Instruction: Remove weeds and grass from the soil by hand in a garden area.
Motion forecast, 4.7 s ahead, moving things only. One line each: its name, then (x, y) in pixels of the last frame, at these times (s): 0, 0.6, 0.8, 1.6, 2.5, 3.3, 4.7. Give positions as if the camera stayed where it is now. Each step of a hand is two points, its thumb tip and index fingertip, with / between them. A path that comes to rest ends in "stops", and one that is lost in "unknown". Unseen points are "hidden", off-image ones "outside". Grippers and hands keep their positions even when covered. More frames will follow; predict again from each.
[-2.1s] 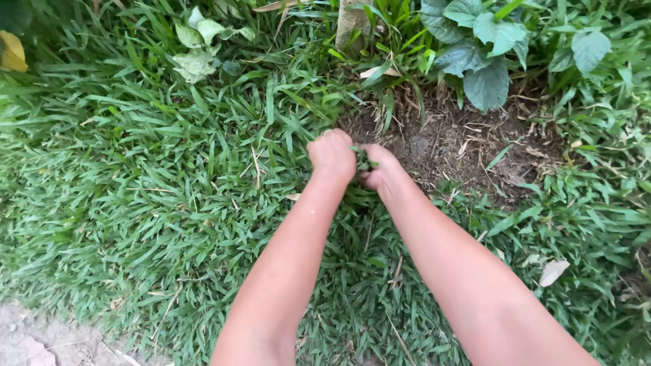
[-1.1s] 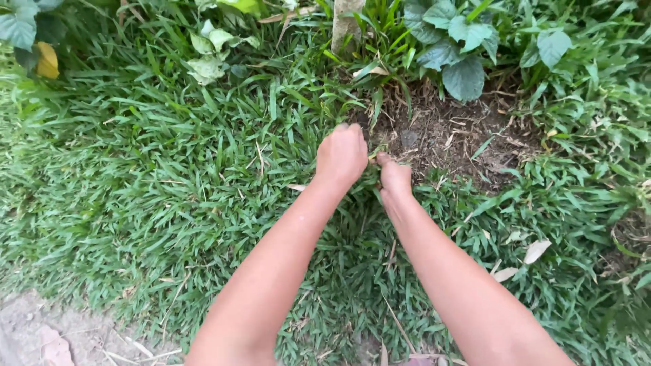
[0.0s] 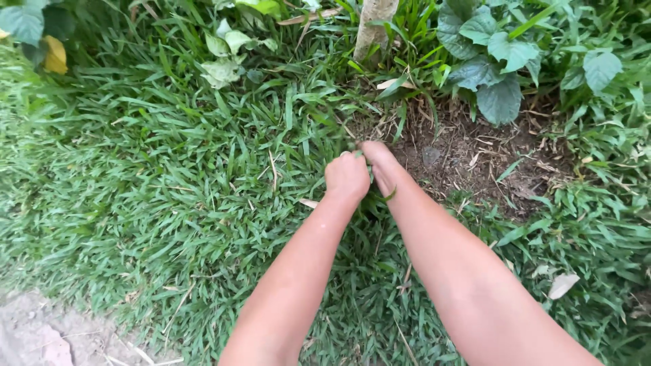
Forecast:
clump of grass with roots: (370, 175) (478, 167) (640, 187) hidden hidden hidden hidden
left hand: (360, 161)/(358, 164) (437, 188)/(429, 178) (580, 176)/(566, 155) (642, 211)/outside (387, 177)/(389, 164) (404, 176)/(401, 169) (393, 147)/(391, 141)
right hand: (355, 142)/(353, 147) (459, 169)/(465, 140) (618, 195)/(636, 198) outside (400, 198)/(386, 185) (429, 132)/(417, 136) (377, 126)/(376, 125)

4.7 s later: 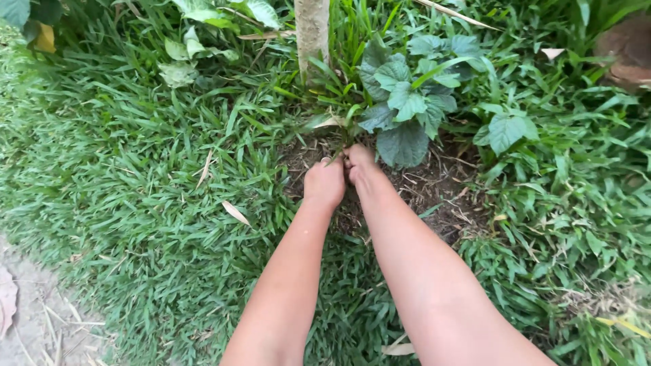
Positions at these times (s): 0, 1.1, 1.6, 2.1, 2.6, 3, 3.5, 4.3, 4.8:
bunch of grass with long runners: (341, 155) (343, 161) (334, 140) (347, 137) (356, 151) (359, 151) (362, 144) (354, 177) (414, 127)
left hand: (337, 169)/(338, 163) (323, 135)/(319, 109) (325, 132)/(324, 138) (342, 144)/(343, 150) (336, 158)/(328, 149) (345, 151)/(343, 154) (355, 153)/(356, 156) (342, 203)/(345, 197) (377, 166)/(387, 142)
right hand: (348, 148)/(345, 146) (350, 147)/(343, 153) (327, 125)/(321, 126) (338, 140)/(335, 144) (347, 150)/(357, 156) (354, 133)/(352, 136) (366, 132)/(360, 136) (363, 170)/(360, 176) (427, 78)/(421, 97)

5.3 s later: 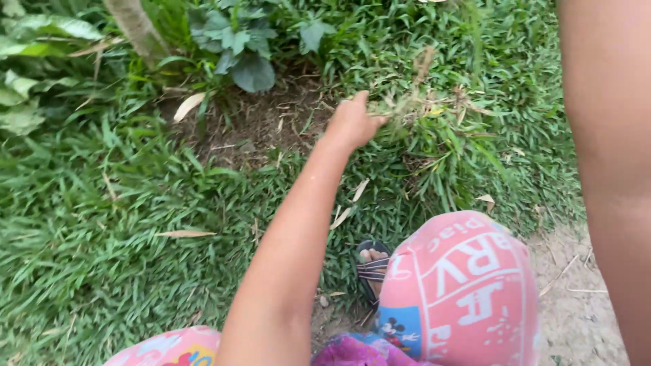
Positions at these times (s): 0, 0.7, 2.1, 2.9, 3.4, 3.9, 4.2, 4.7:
bunch of grass with long runners: (348, 81) (443, 100) (443, 100) (443, 100) hidden hidden hidden hidden
handful of grass blades and roots: hidden hidden hidden (291, 105) (275, 111) (238, 132) (217, 147) (203, 150)
left hand: (381, 120)/(361, 91) (322, 101)/(318, 95) (284, 67)/(270, 64) (284, 109)/(282, 112) (213, 156)/(204, 136) (209, 144)/(197, 131) (190, 149)/(184, 150) (193, 151)/(193, 149)

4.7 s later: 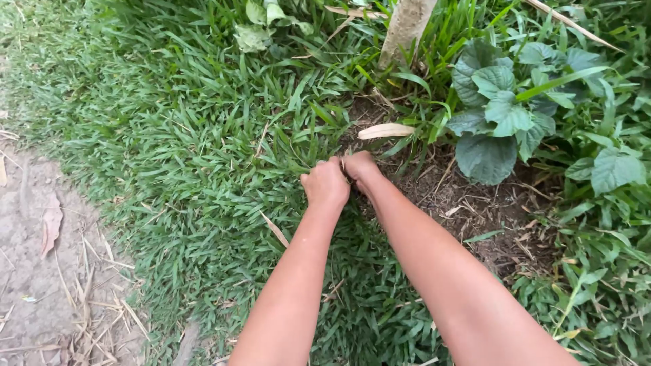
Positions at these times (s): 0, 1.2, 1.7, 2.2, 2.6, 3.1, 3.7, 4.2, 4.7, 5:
handful of grass blades and roots: (345, 168) (378, 179) (377, 140) (362, 152) (365, 153) (417, 188) outside hidden hidden hidden
left hand: (336, 170)/(337, 166) (369, 187)/(367, 187) (362, 129)/(363, 122) (344, 141)/(342, 137) (355, 163)/(353, 146) (406, 208)/(400, 196) outside (468, 268)/(473, 255) (389, 233)/(390, 212) (367, 221)/(364, 212)
right hand: (336, 159)/(340, 164) (373, 166)/(375, 173) (367, 139)/(370, 145) (356, 128)/(360, 133) (356, 144)/(356, 143) (416, 179)/(414, 183) outside outside (416, 231)/(408, 224) (399, 217)/(394, 219)

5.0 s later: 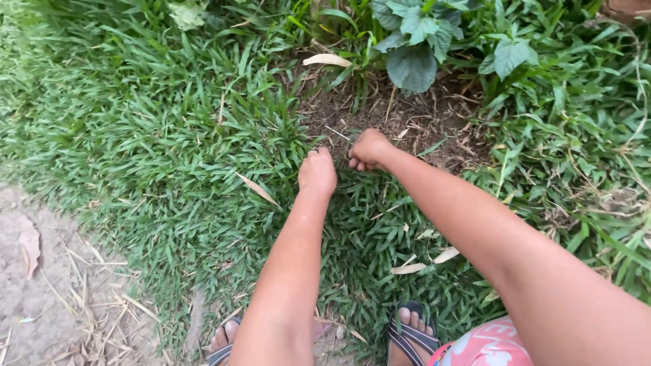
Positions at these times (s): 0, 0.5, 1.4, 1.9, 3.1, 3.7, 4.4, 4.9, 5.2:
small tuft of grass and weeds: hidden (340, 160) (346, 169) (352, 168) (316, 118) (298, 128) (318, 131) (292, 142) (304, 145)
left hand: (326, 161)/(322, 155) (332, 167)/(332, 165) (334, 178)/(336, 175) (321, 138)/(327, 139) (287, 116)/(288, 114) (277, 139)/(285, 137) (275, 159)/(284, 157) (267, 134)/(268, 131) (302, 136)/(310, 133)
right hand: (353, 152)/(349, 156) (335, 145)/(342, 156) (344, 167)/(350, 174) (357, 159)/(360, 171) (313, 117)/(319, 122) (297, 133)/(306, 144) (311, 132)/(310, 128) (298, 153)/(299, 149) (292, 158)/(298, 159)

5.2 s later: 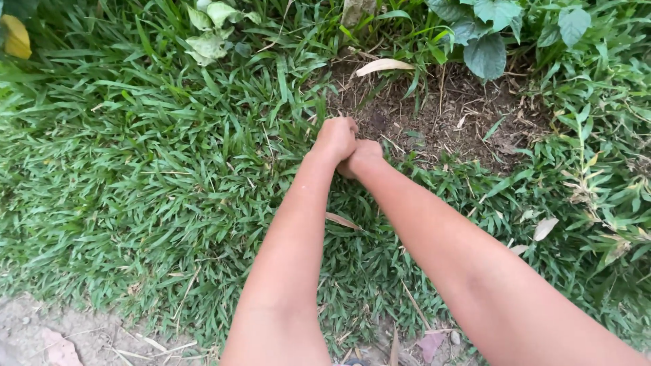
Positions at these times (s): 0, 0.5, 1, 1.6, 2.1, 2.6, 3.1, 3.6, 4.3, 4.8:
small tuft of grass and weeds: (352, 142) (355, 155) (351, 166) (351, 155) (374, 153) (392, 152) (396, 169) (378, 136) (369, 170) (356, 118)
left hand: (350, 133)/(355, 129) (353, 141)/(353, 143) (349, 145)/(353, 147) (348, 150)/(336, 152) (350, 144)/(342, 142) (364, 181)/(363, 176) (366, 173)/(370, 171) (336, 175)/(343, 179) (339, 155)/(319, 146) (321, 150)/(321, 150)
right hand: (343, 160)/(347, 159) (343, 168)/(348, 171) (348, 174)/(355, 186) (348, 166)/(352, 176) (372, 149)/(375, 162) (390, 149)/(396, 150) (397, 176)/(404, 183) (381, 146)/(386, 143) (376, 169)/(384, 173) (354, 122)/(368, 120)

